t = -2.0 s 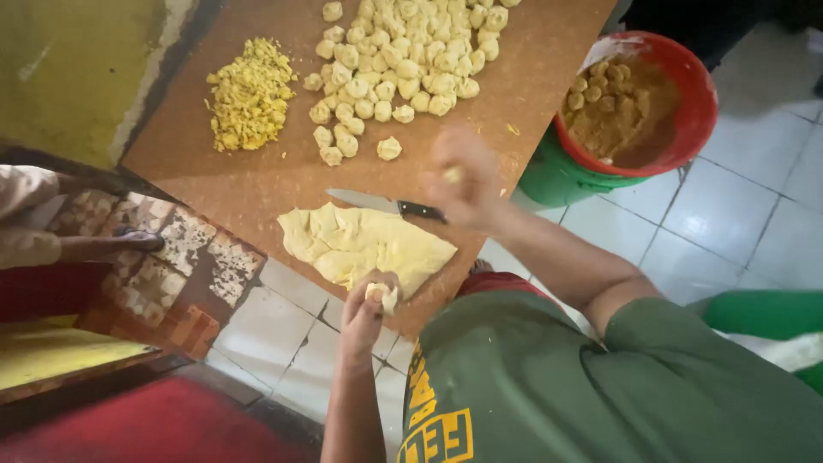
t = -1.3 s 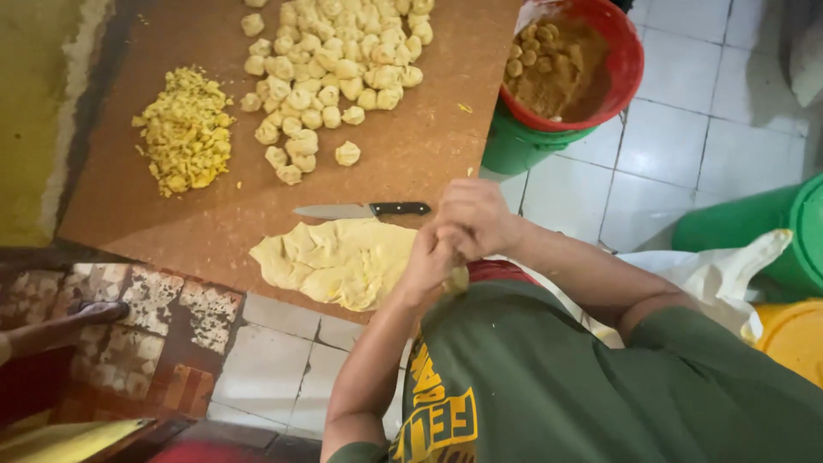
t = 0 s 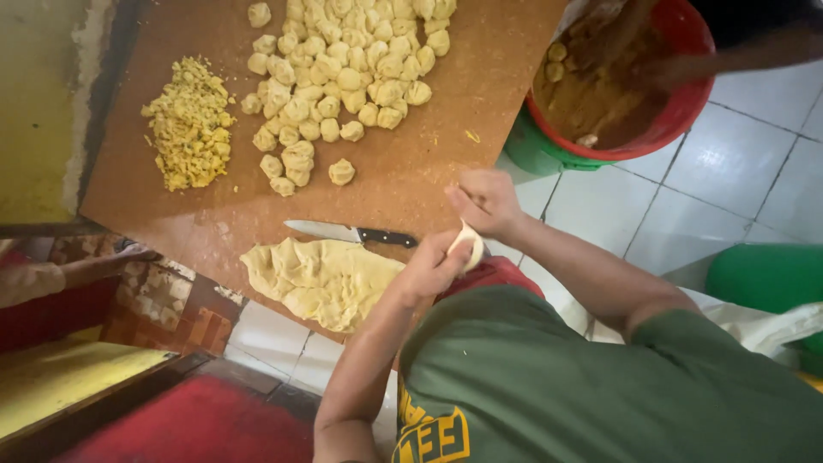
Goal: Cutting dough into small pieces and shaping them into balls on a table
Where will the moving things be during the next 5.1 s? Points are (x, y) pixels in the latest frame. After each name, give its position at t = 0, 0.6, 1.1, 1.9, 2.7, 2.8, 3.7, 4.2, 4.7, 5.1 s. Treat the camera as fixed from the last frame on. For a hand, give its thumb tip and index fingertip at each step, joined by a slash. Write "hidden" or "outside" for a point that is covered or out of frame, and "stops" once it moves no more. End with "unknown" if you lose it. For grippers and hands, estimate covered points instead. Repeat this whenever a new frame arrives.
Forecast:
short strip of dough: (467, 247) (439, 294) (468, 347) (466, 261) (445, 236) (445, 238) (498, 387) (469, 293) hidden hidden
small dough piece: hidden hidden hidden hidden hidden hidden (490, 253) (731, 244) hidden hidden
left hand: (468, 241)/(471, 255) (453, 286)/(453, 246) (479, 382)/(476, 352) (476, 248)/(479, 253) (450, 254)/(453, 223) (453, 255)/(449, 222) (505, 388)/(505, 383) (462, 304)/(476, 292) (483, 238)/(486, 228) (485, 228)/(496, 235)
right hand: (449, 190)/(478, 208) (431, 297)/(446, 289) (448, 259)/(473, 276) (456, 268)/(456, 254) (475, 153)/(484, 157) (470, 197)/(478, 206) (459, 245)/(491, 245) (608, 262)/(678, 240) (480, 243)/(483, 240) (487, 223)/(483, 225)

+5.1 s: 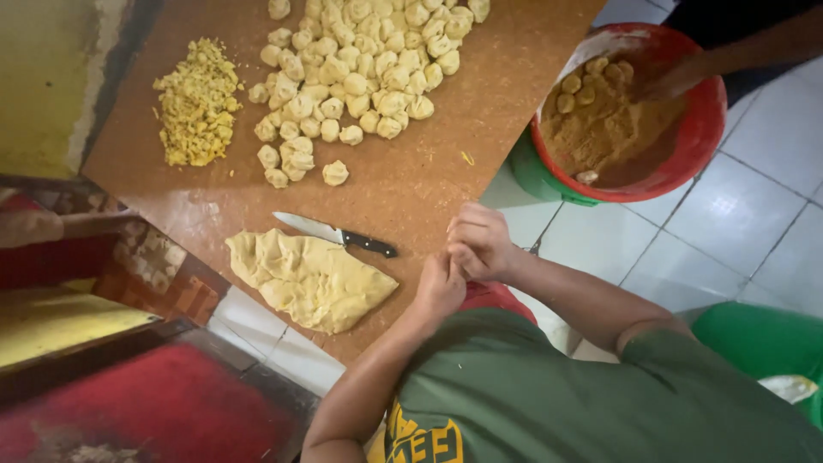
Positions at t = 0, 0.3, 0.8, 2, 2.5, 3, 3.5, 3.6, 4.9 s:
black-handled kitchen knife: (336, 234) (336, 234) (336, 234) (331, 228) (353, 203) (300, 246) (227, 266) (249, 269) (375, 110)
large slab of yellow dough: (310, 278) (310, 278) (310, 278) (310, 278) (323, 265) (325, 268) (321, 264) (322, 263) (329, 288)
left hand: (458, 252)/(469, 260) (458, 255)/(467, 264) (460, 381)/(456, 381) (333, 346)/(329, 341) (310, 238)/(307, 236) (282, 266)/(263, 273) (280, 274)/(274, 278) (277, 279)/(271, 286) (321, 216)/(296, 214)
right hand: (449, 252)/(449, 251) (451, 231)/(464, 248) (428, 280)/(444, 264) (375, 250)/(361, 234) (391, 220)/(378, 200) (318, 249)/(325, 241) (258, 263)/(216, 269) (275, 268)/(236, 272) (400, 141)/(396, 118)

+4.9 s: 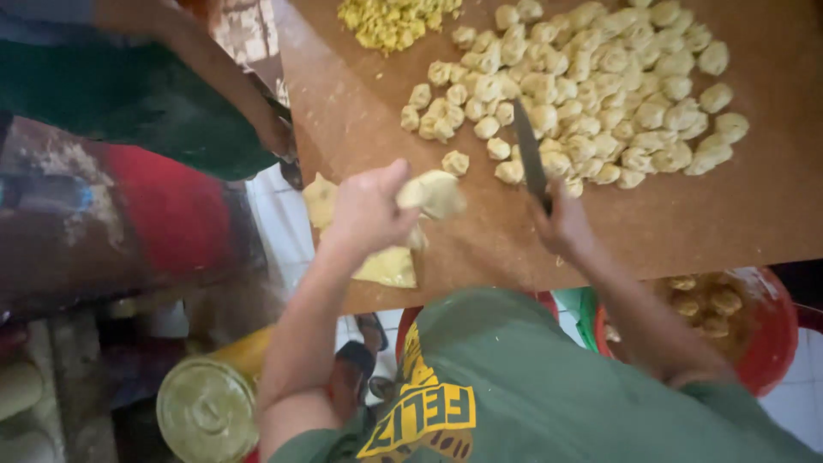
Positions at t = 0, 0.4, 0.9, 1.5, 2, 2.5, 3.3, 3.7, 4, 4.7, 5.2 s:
black-handled kitchen knife: (530, 154) (396, 160) (396, 195) stops
long strip of dough: (431, 195) (449, 233) (447, 243) (511, 227) (517, 229) (488, 241) (387, 270) (380, 270) (404, 281) (405, 281) (391, 284)
left hand: (419, 213)/(403, 192) (434, 269)/(412, 239) (417, 262)/(423, 248) (409, 246)/(410, 230) (433, 201)/(437, 189) (518, 228)/(523, 219) (410, 282)/(417, 275) (406, 280)/(421, 288) (411, 310)/(425, 304) (427, 280)/(433, 275) (397, 326)/(406, 325)
right hand: (525, 205)/(540, 184) (437, 186)/(414, 167) (460, 247)/(446, 222) (608, 243)/(617, 206) (606, 236)/(622, 200) (530, 267)/(523, 232) (361, 300)/(377, 282) (372, 270)/(386, 283) (376, 235)/(398, 241) (378, 277)/(394, 269) (386, 254)/(407, 246)

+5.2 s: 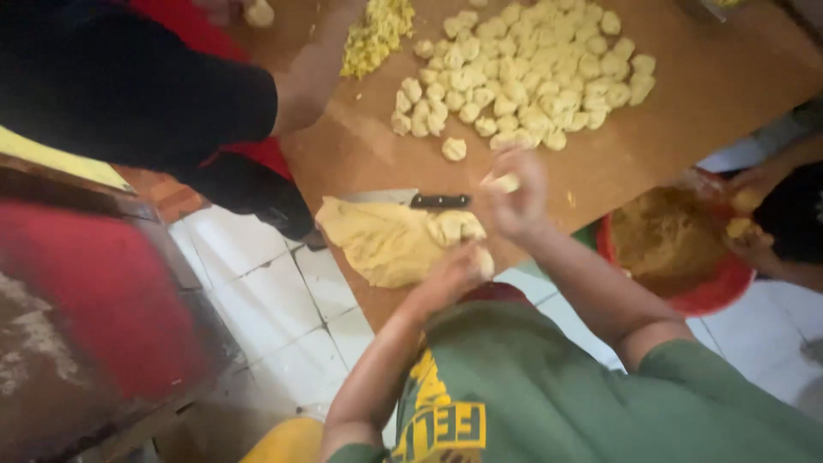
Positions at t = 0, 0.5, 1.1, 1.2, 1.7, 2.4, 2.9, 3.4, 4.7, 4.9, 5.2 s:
long strip of dough: (460, 234) (454, 233) (467, 217) (475, 220) (457, 217) (453, 243) (460, 239) (474, 226) (460, 255) stops
small dough piece: hidden hidden (522, 134) (491, 83) hidden hidden hidden hidden hidden hidden hidden
left hand: (484, 270)/(490, 268) (465, 230)/(477, 235) (502, 239)/(507, 221) (480, 239)/(486, 205) (472, 219)/(481, 229) (462, 271)/(466, 246) (473, 230)/(484, 248) (481, 242)/(488, 217) (459, 262)/(460, 233) (463, 237)/(465, 249) (460, 225)/(472, 238)
right hand: (466, 184)/(482, 171) (453, 224)/(473, 225) (491, 136)/(499, 122) (498, 131)/(496, 109) (473, 221)/(483, 216) (451, 216)/(458, 204) (469, 219)/(480, 229) (493, 159)/(492, 139) (449, 261)/(457, 254) (456, 234)/(469, 230) (467, 201)/(471, 217)

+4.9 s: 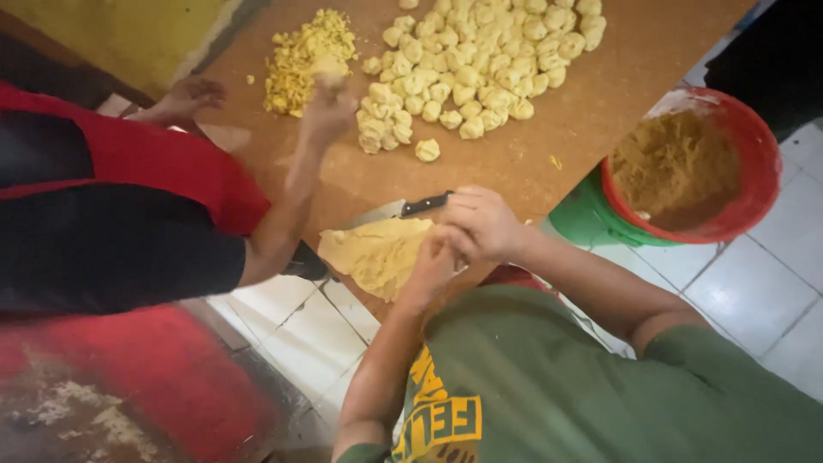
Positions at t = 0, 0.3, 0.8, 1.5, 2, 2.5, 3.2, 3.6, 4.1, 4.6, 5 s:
long strip of dough: (457, 258) (463, 255) (461, 233) (467, 212) (469, 240) (470, 262) (460, 282) (486, 243) (516, 177) (521, 173) (508, 246)
left hand: (460, 235)/(466, 246) (455, 224)/(470, 233) (463, 238)/(462, 211) (474, 201)/(483, 209) (474, 227)/(455, 184) (451, 215)/(470, 223) (466, 287)/(470, 282) (492, 266)/(506, 211) (492, 218)/(483, 190) (520, 181)/(510, 182) (497, 220)/(509, 220)
right hand: (439, 237)/(454, 229) (444, 203)/(454, 216) (445, 185)/(448, 173) (431, 165)/(454, 170) (461, 209)/(464, 208) (443, 200)/(456, 212) (452, 218)/(447, 191) (477, 248)/(471, 236) (546, 176)/(549, 164) (536, 170)/(527, 159) (506, 218)/(505, 208)

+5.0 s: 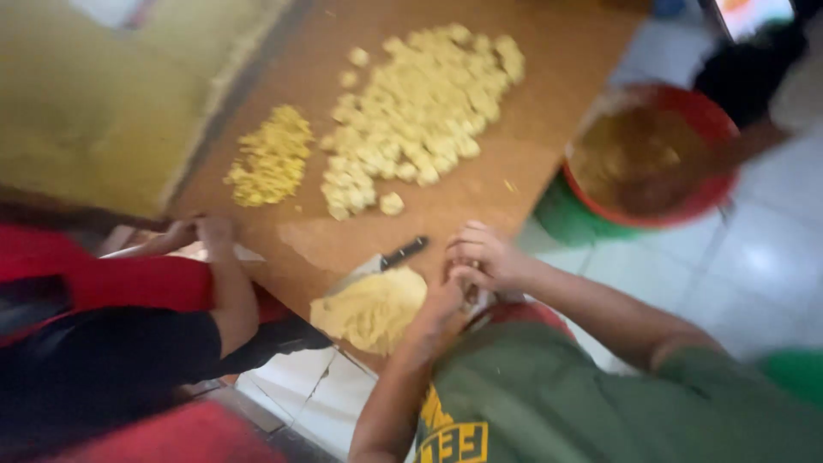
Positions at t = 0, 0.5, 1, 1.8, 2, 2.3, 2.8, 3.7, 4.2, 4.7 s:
long strip of dough: (472, 291) (475, 388) (480, 350) (487, 293) (471, 295) (458, 336) (467, 386) (497, 292) (513, 276) hidden
left hand: (463, 265)/(474, 261) (475, 385)/(479, 389) (462, 323)/(462, 283) (496, 299)/(499, 297) (471, 310)/(465, 262) (467, 298)/(472, 300) (479, 372)/(483, 375) (490, 259)/(502, 269) (515, 289)/(523, 274) (499, 283)/(503, 284)
right hand: (451, 271)/(452, 259) (451, 289)/(466, 291) (450, 341)/(449, 328) (513, 216)/(524, 196) (468, 290)/(462, 279) (434, 312)/(451, 309) (438, 278)/(459, 282) (479, 259)/(483, 267) (467, 214)/(473, 206) (501, 297)/(500, 297)

